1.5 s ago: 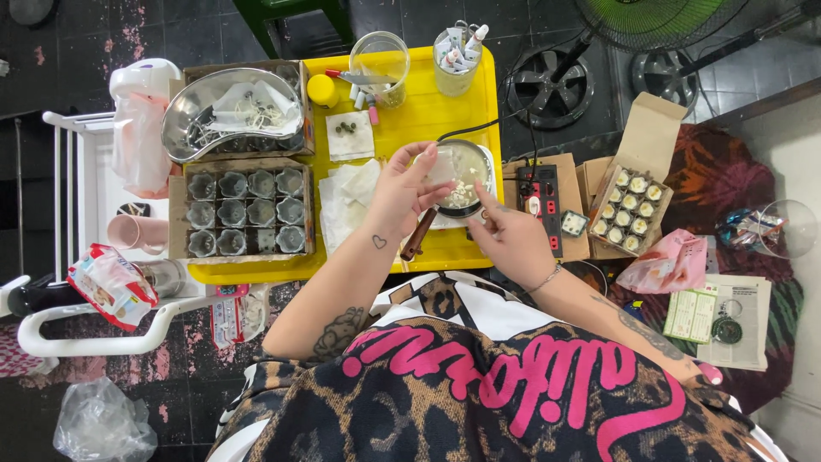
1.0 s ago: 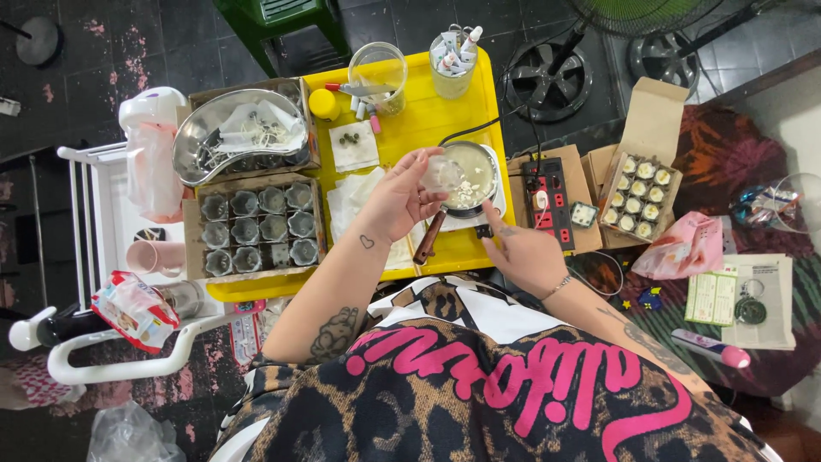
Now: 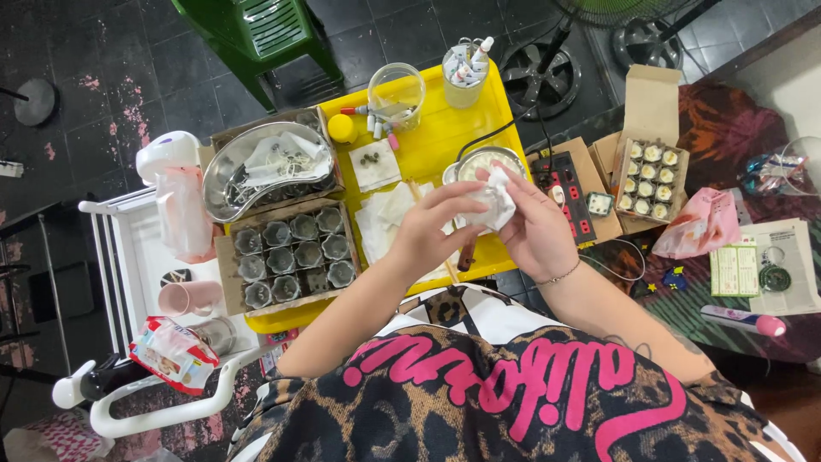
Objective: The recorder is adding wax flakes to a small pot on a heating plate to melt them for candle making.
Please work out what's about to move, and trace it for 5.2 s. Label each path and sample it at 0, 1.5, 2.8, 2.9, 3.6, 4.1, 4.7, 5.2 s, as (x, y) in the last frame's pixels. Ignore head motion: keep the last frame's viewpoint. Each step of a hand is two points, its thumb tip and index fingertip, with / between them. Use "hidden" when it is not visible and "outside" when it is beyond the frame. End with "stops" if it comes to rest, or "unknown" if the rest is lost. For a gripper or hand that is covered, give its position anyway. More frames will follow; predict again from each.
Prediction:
small clear faceted glass cup: (477, 203) (425, 229) (473, 160) (472, 162) (470, 159) (470, 157) (455, 159) (449, 164)
crumpled white tissue: (498, 200) (449, 226) (523, 213) (521, 208) (526, 192) (530, 194) (542, 188) (565, 203)
left hand: (477, 232)/(481, 208) (421, 244)/(415, 216) (475, 158)/(465, 141) (475, 157)/(464, 140) (473, 155)/(462, 141) (474, 155)/(463, 141) (442, 152)/(444, 141) (437, 155)/(439, 145)
right hand: (514, 185)/(496, 164) (456, 224)/(446, 191) (509, 204)/(502, 172) (506, 202)/(496, 170) (509, 191)/(493, 160) (509, 185)/(489, 157) (523, 172)/(500, 157) (544, 184)/(512, 176)

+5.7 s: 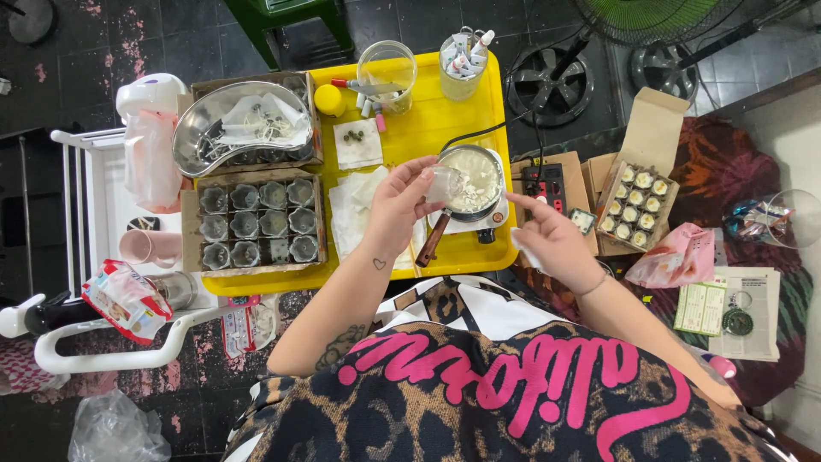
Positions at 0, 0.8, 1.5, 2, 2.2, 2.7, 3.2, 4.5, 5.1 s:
small clear faceted glass cup: (443, 185) (439, 188) (440, 186) (437, 182) (440, 184) (449, 188) (443, 198) (385, 233) (384, 222)
crumpled white tissue: (527, 249) (523, 246) (520, 244) (520, 209) (507, 190) (477, 197) (476, 210) (415, 259) (411, 214)
left hand: (427, 173)/(433, 162) (423, 176)/(430, 166) (423, 175)/(431, 164) (417, 164)/(432, 160) (420, 165)/(437, 163) (444, 179)/(443, 151) (436, 191)/(431, 158) (394, 244)/(382, 221) (381, 230)/(357, 190)
right hand: (515, 234)/(505, 196) (510, 236)/(493, 197) (509, 225)/(498, 202) (522, 193)/(509, 169) (511, 174)/(511, 158) (476, 186)/(474, 158) (470, 194)/(461, 163) (410, 248)/(411, 243) (422, 224)/(418, 211)

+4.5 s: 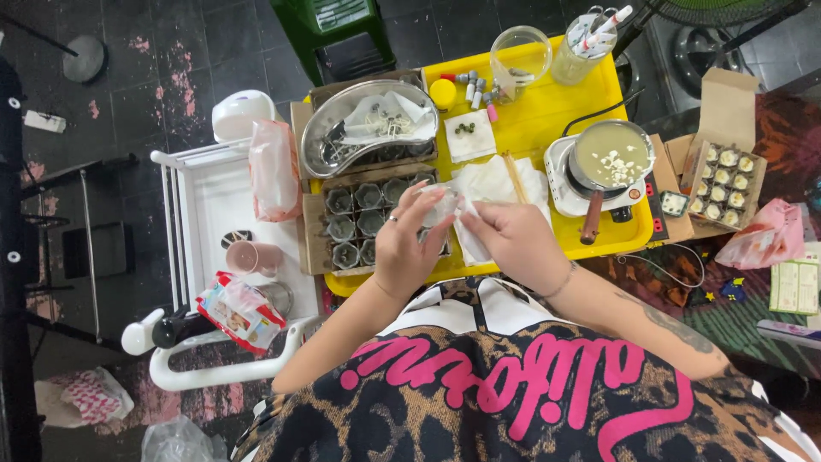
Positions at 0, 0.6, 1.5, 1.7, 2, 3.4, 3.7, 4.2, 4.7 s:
small clear faceted glass cup: (439, 205) (436, 196) (438, 224) (439, 217) (443, 209) (445, 230) (435, 222) (442, 231) (428, 218)
crumpled white tissue: (470, 231) (460, 191) (460, 217) (465, 212) (463, 211) (469, 216) (464, 212) (465, 223) (467, 204)
left hand: (447, 217)/(437, 192) (434, 204)/(408, 169) (436, 227)/(423, 187) (433, 222)/(419, 183) (440, 225)/(415, 192) (446, 257)/(451, 237) (436, 245)/(398, 206) (449, 259)/(414, 225) (413, 233)/(381, 188)
right hand: (464, 220)/(464, 216) (472, 199)/(467, 187) (473, 231)/(466, 221) (475, 220)/(468, 211) (479, 198)/(460, 198) (473, 209)/(455, 210) (482, 200)/(457, 200) (467, 232)/(444, 207) (475, 202)/(461, 195)

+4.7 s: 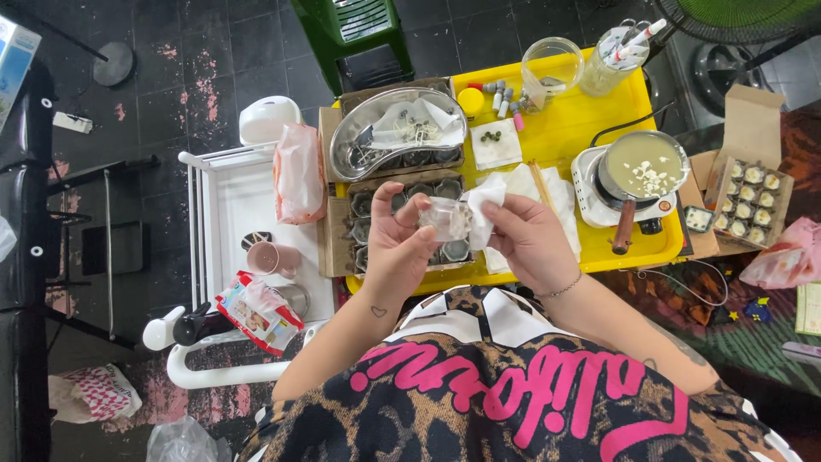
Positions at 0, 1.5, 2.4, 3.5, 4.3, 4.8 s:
small clear faceted glass cup: (445, 219) (415, 250) stops
crumpled white tissue: (484, 208) (530, 259) (527, 260) (535, 260) (545, 268) (542, 269)
left hand: (430, 234)/(401, 188) (436, 268)/(423, 220) (422, 236)/(401, 213) (402, 229)/(403, 230) (424, 242)/(398, 232) (422, 243)/(396, 232)
right hand: (492, 206)/(479, 199) (526, 259)/(526, 247) (525, 258)/(522, 247) (533, 264)/(522, 242) (541, 269)/(527, 252) (541, 272)/(529, 258)

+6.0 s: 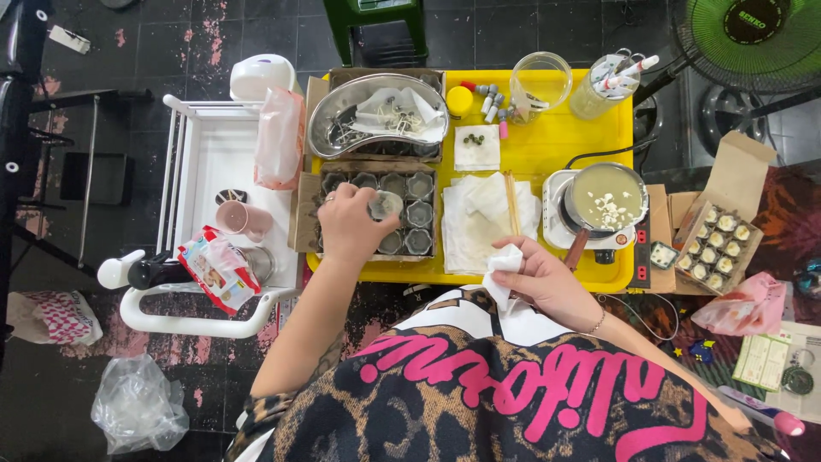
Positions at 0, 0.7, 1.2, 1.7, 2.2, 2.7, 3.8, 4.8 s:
small clear faceted glass cup: (385, 205) (528, 187) (540, 177) (537, 180) (535, 184) (534, 191) stops
crumpled white tissue: (502, 272) (607, 262) (582, 236) (573, 230) (571, 229) (585, 227) (620, 258) (590, 261)
left hand: (394, 218)/(375, 199) (520, 188)/(529, 160) (543, 188)/(534, 163) (540, 193)/(529, 169) (539, 197)/(529, 173) (536, 203)/(530, 178) (529, 198)/(524, 176) (528, 199)/(522, 179)
right hand: (499, 273)/(492, 250) (601, 270)/(598, 251) (561, 242)/(570, 197) (551, 236)/(563, 187) (550, 236)/(557, 192) (569, 223)/(567, 193) (617, 234)/(589, 220) (575, 259)/(606, 211)

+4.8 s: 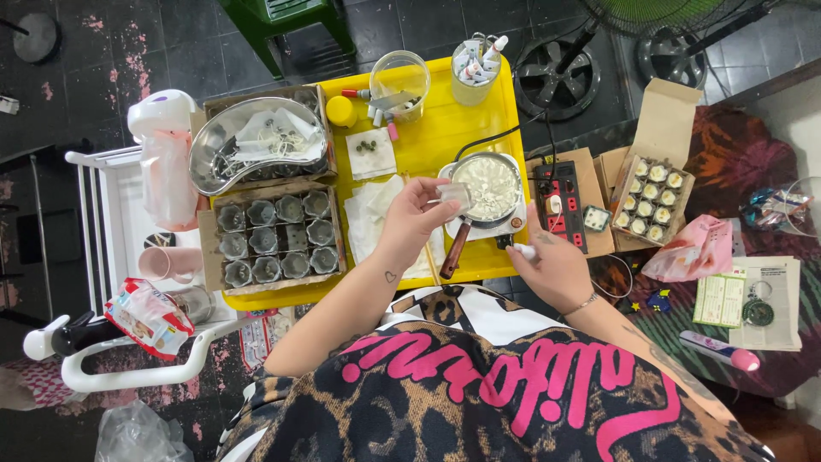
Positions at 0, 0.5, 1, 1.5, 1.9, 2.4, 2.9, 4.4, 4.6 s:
crumpled white tissue: (525, 252) (519, 235) (548, 239) (551, 226) (504, 234) (497, 252) (498, 252) (515, 235) (526, 233)
left hand: (454, 205)/(446, 184) (454, 206)/(447, 184) (456, 206)/(450, 184) (435, 191)/(441, 180) (438, 186)/(462, 180) (447, 184)/(461, 176) (452, 185)/(461, 183) stops
right hand: (511, 252)/(529, 202) (516, 237)/(512, 195) (529, 242)/(527, 213) (536, 226)/(533, 197) (487, 239)/(489, 187) (479, 250)/(481, 211) (479, 253)/(482, 206) (499, 227)/(485, 200) (514, 216)/(495, 200)

